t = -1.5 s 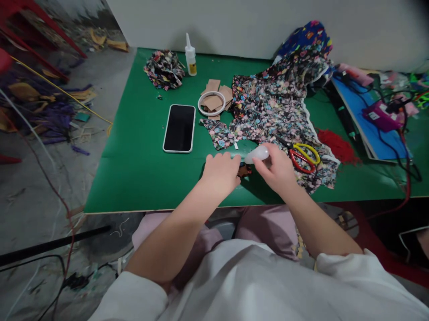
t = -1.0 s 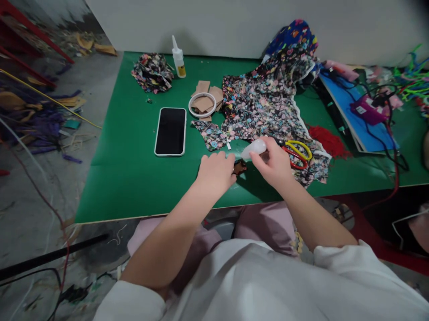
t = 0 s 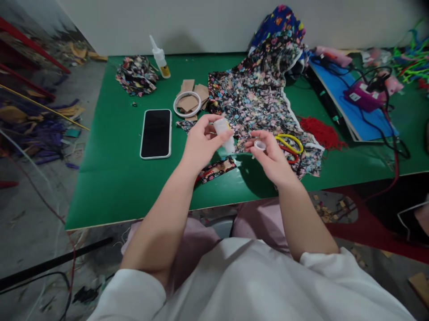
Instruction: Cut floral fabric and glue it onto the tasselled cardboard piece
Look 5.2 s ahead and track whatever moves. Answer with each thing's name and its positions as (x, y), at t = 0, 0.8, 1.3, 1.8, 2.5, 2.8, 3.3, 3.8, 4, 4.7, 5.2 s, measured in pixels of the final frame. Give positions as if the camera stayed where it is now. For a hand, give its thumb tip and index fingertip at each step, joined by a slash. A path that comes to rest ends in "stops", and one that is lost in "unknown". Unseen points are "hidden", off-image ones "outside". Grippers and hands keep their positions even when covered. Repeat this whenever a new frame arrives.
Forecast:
nearly empty glue bottle with yellow label: (225, 134) (215, 131) (194, 122) (168, 116) (166, 119) (168, 121) (170, 122) (209, 125) (229, 140) (230, 153) (231, 156)
white pointed nozzle cap: (259, 145) (255, 159) (245, 159) (244, 161) (244, 161) (243, 161) (244, 161) (245, 159) (255, 157) stops
left hand: (231, 131)/(224, 120) (225, 129)/(213, 119) (188, 107)/(178, 110) (146, 86)/(162, 105) (140, 87)/(176, 111) (142, 90)/(181, 113) (149, 91)/(191, 113) (208, 122)/(196, 109) (234, 148)/(232, 120) (233, 161)/(241, 129) (233, 164)/(242, 141)
right hand: (254, 148)/(251, 135) (256, 156)/(254, 155) (245, 160)/(245, 157) (243, 161)/(242, 159) (242, 161)/(242, 160) (242, 161)/(242, 160) (242, 162)/(242, 160) (244, 160)/(244, 159) (252, 155)/(251, 155) stops

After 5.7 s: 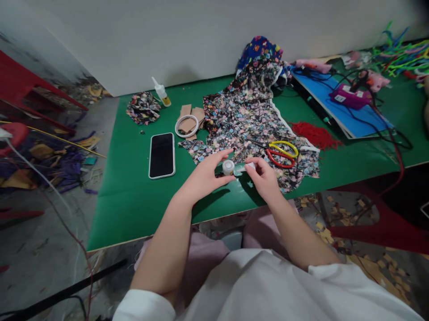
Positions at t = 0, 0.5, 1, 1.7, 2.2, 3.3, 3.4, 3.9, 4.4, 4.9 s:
white pointed nozzle cap: (249, 167) (239, 159) (237, 161) hidden hidden hidden hidden hidden hidden hidden
glue bottle with nozzle and yellow label: (162, 94) (162, 94) (158, 90) (170, 137) (194, 167) (202, 186) (203, 185) (159, 168) (197, 158) (185, 156)
left hand: (234, 177)/(234, 150) (181, 129)/(171, 115) (167, 92)/(157, 84) (146, 134)/(162, 138) (169, 170)/(199, 173) (207, 199)/(208, 179) (207, 197)/(207, 178) (181, 174)/(170, 157) (201, 163)/(197, 152) (222, 183)/(218, 171)
right hand: (246, 166)/(245, 165) (239, 162)/(239, 158) (247, 153)/(244, 150) (254, 154)/(252, 148) (184, 177)/(190, 163) (208, 185)/(202, 174) (208, 186)/(202, 173) (240, 167)/(234, 159) (224, 176)/(227, 151) (226, 172)/(228, 155)

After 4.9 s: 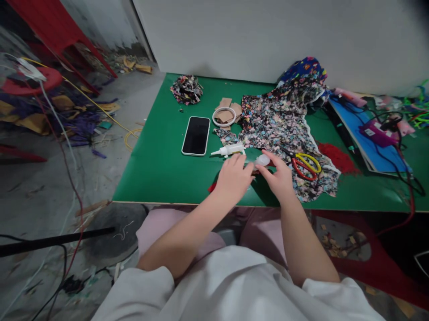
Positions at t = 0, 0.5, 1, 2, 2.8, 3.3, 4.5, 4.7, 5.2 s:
nearly empty glue bottle with yellow label: (262, 161) (266, 160) (269, 156) (263, 156) (249, 153) (250, 161) (244, 153) stops
glue bottle with nozzle and yellow label: (231, 150) (231, 150) (231, 150) (231, 150) (231, 150) (228, 140) (286, 156) (280, 153) (273, 153)
left hand: (250, 175)/(249, 163) (247, 176)/(248, 173) (246, 176)/(246, 175) (236, 164)/(235, 158) (250, 164)/(259, 140) (252, 171)/(259, 155) (250, 160)/(245, 145) (250, 162)/(247, 147) (250, 164)/(249, 148)
right hand: (257, 166)/(261, 152) (268, 158)/(271, 148) (274, 151)/(274, 145) (263, 158)/(262, 143) (252, 155)/(252, 141) (231, 145)/(227, 135) (290, 140)/(279, 149) (284, 139)/(275, 149) (277, 141)/(270, 149)

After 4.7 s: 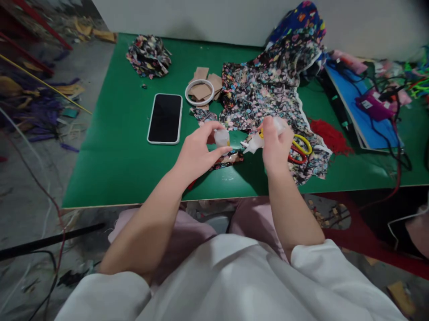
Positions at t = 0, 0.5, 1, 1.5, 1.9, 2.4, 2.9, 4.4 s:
glue bottle with nozzle and yellow label: (263, 136) (253, 136) (251, 137) stops
right hand: (267, 117)/(258, 131) (260, 120)/(253, 131) (257, 121)/(253, 132) (257, 121)/(253, 133) (256, 121)/(253, 132) (256, 121)/(254, 130) (255, 122)/(254, 129) (257, 124)/(255, 132)

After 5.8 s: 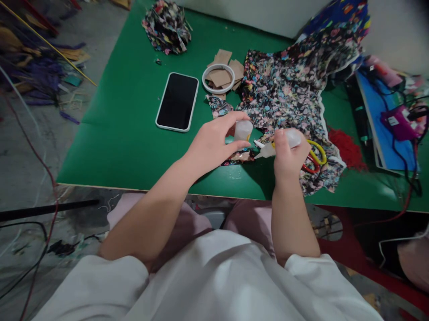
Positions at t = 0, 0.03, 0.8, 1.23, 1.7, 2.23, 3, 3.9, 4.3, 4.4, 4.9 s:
nearly empty glue bottle with yellow label: (243, 133) (242, 133) (245, 133) (247, 134) (240, 130) (230, 133) (230, 143) (231, 138) (229, 139) stops
white pointed nozzle cap: hidden hidden hidden hidden hidden hidden hidden (269, 151) (251, 161) (252, 161) (252, 158)
glue bottle with nozzle and yellow label: (278, 144) (277, 144) (278, 144) (278, 143) (285, 142) (293, 145) (231, 99) (225, 103) stops
left hand: (248, 147)/(252, 123) (248, 147)/(252, 123) (252, 149)/(254, 124) (253, 149)/(256, 125) (246, 145)/(246, 119) (235, 142)/(226, 121) (234, 151)/(229, 131) (235, 142)/(227, 124) (233, 143)/(226, 126) stops
right hand: (277, 129)/(275, 141) (278, 129)/(275, 140) (281, 128)/(274, 138) (280, 127)/(274, 139) (294, 128)/(280, 136) (305, 134)/(292, 140) (225, 112)/(230, 96) (264, 159)/(265, 147) (251, 171)/(251, 160) (251, 169)/(251, 159) (251, 164)/(252, 154)

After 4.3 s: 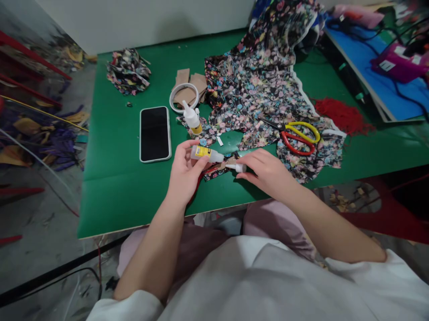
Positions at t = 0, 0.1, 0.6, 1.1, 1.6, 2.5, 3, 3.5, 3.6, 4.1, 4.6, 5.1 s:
white pointed nozzle cap: (237, 167) (237, 166) (237, 163) (238, 159) (236, 160) (230, 170) (232, 165) (233, 159) (232, 159) (231, 160) (231, 161) (228, 163)
left hand: (210, 157)/(199, 143) (209, 157)/(199, 143) (210, 157)/(201, 144) (211, 158)/(201, 145) (209, 157)/(199, 145) (207, 155)/(199, 143) (205, 154)/(195, 136) (206, 147)/(194, 129) (205, 146)/(194, 129) (210, 150)/(199, 130) (210, 150)/(199, 131) (208, 153)/(199, 141)
right hand: (239, 176)/(236, 166) (238, 174)/(236, 164) (238, 169)/(236, 159) (238, 167)/(238, 157) (233, 169)/(235, 159) (230, 178)/(230, 167) (231, 172)/(232, 162) (231, 167)/(233, 155) (230, 166)/(231, 154) (229, 167)/(230, 157) (230, 167)/(232, 159) (224, 172)/(228, 163)

